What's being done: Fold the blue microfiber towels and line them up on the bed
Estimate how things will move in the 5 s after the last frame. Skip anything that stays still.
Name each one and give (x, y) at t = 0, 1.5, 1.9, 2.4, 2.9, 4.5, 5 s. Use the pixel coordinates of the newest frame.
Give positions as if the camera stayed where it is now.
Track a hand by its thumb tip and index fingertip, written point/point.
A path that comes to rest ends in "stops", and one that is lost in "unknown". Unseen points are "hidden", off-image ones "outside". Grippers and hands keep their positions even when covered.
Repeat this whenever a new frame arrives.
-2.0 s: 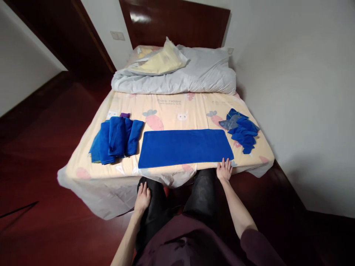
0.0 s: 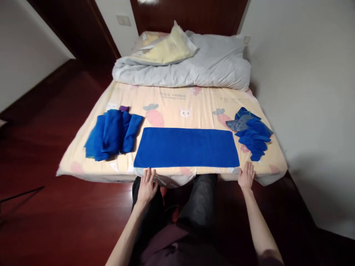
left hand: (156, 181)/(154, 171) (165, 207)/(166, 203) (165, 207)/(166, 204) (165, 208)/(166, 207) (169, 207)/(171, 206) (191, 127)/(191, 126) (190, 125)/(191, 124)
right hand: (239, 169)/(245, 162) (187, 171)/(189, 169) (189, 166)/(188, 166) (191, 163)/(189, 162) (191, 165)/(189, 163) (191, 167)/(189, 169) unknown

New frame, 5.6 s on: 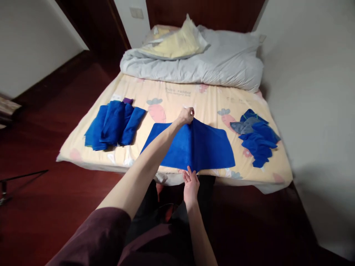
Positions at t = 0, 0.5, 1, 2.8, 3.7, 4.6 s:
blue microfiber towel: (191, 145) (182, 152) (205, 142) (164, 169) (173, 140) (174, 149)
left hand: (191, 116)/(195, 115) (184, 102)/(190, 100) (166, 74)/(165, 70) unknown
right hand: (194, 170)/(189, 169) (209, 182)/(204, 180) (275, 164)/(268, 155) (231, 162)/(236, 150) (196, 160)/(200, 161) (194, 174)/(198, 174)

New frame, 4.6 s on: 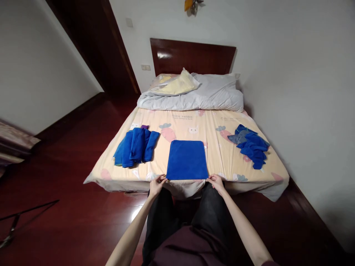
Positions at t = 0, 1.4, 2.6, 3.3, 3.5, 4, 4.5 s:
left hand: (168, 179)/(165, 175) (172, 150)/(168, 149) (171, 140)/(170, 141) (173, 135)/(172, 135) (184, 142)/(184, 137) (184, 147)/(181, 141) (175, 154)/(172, 148)
right hand: (207, 178)/(209, 179) (202, 153)/(205, 153) (201, 140)/(200, 141) (200, 138)/(199, 138) (189, 142)/(189, 137) (189, 146)/(191, 140) (197, 151)/(200, 146)

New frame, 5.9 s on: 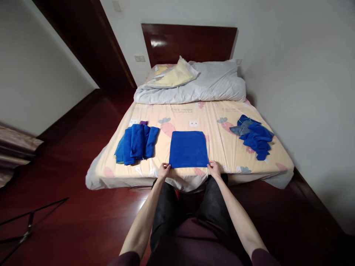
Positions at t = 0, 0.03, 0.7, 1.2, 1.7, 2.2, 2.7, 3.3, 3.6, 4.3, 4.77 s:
left hand: (170, 165)/(169, 166) (170, 165)/(169, 166) (178, 161)/(179, 161) (180, 161)/(181, 162) (180, 161)/(181, 162) (180, 161)/(180, 163) (180, 161)/(180, 162) (179, 161)/(180, 162) (179, 161)/(180, 162) (168, 184)/(168, 180) (171, 183)/(168, 176)
right hand: (208, 165)/(208, 163) (209, 165)/(209, 163) (201, 165)/(199, 160) (199, 141)/(203, 137) (200, 138)/(200, 137) (199, 134)/(200, 137) (191, 142)/(191, 137) (201, 144)/(202, 138) (204, 173)/(205, 164) (211, 172)/(211, 170) (209, 173)/(209, 171)

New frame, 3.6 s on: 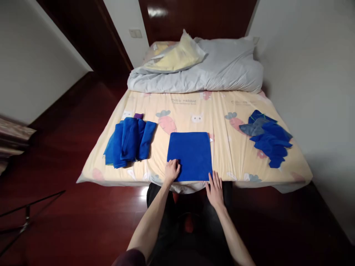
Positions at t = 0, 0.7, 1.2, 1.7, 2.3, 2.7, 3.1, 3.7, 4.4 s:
left hand: (178, 165)/(179, 165) (164, 193)/(164, 186) (168, 192)/(165, 180) (168, 184)/(168, 179) (166, 186)/(165, 185) (166, 188)/(168, 182) (169, 188)/(168, 182) (166, 188)/(167, 184) (165, 184)/(166, 182)
right hand: (206, 181)/(208, 170) (214, 180)/(214, 176) (213, 182)/(212, 177) (212, 181)/(211, 179) (212, 183)/(211, 180) (209, 186)/(209, 180) (210, 184)/(210, 180) (210, 186)/(209, 183) (212, 183)/(211, 181)

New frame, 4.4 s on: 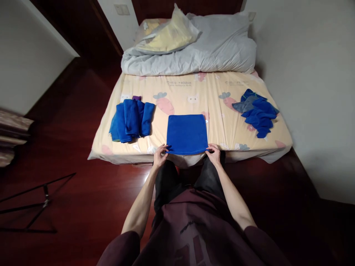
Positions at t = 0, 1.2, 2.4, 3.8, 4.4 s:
left hand: (168, 153)/(168, 152) (169, 145)/(169, 146) stops
right hand: (207, 151)/(206, 150) (207, 143)/(208, 147) stops

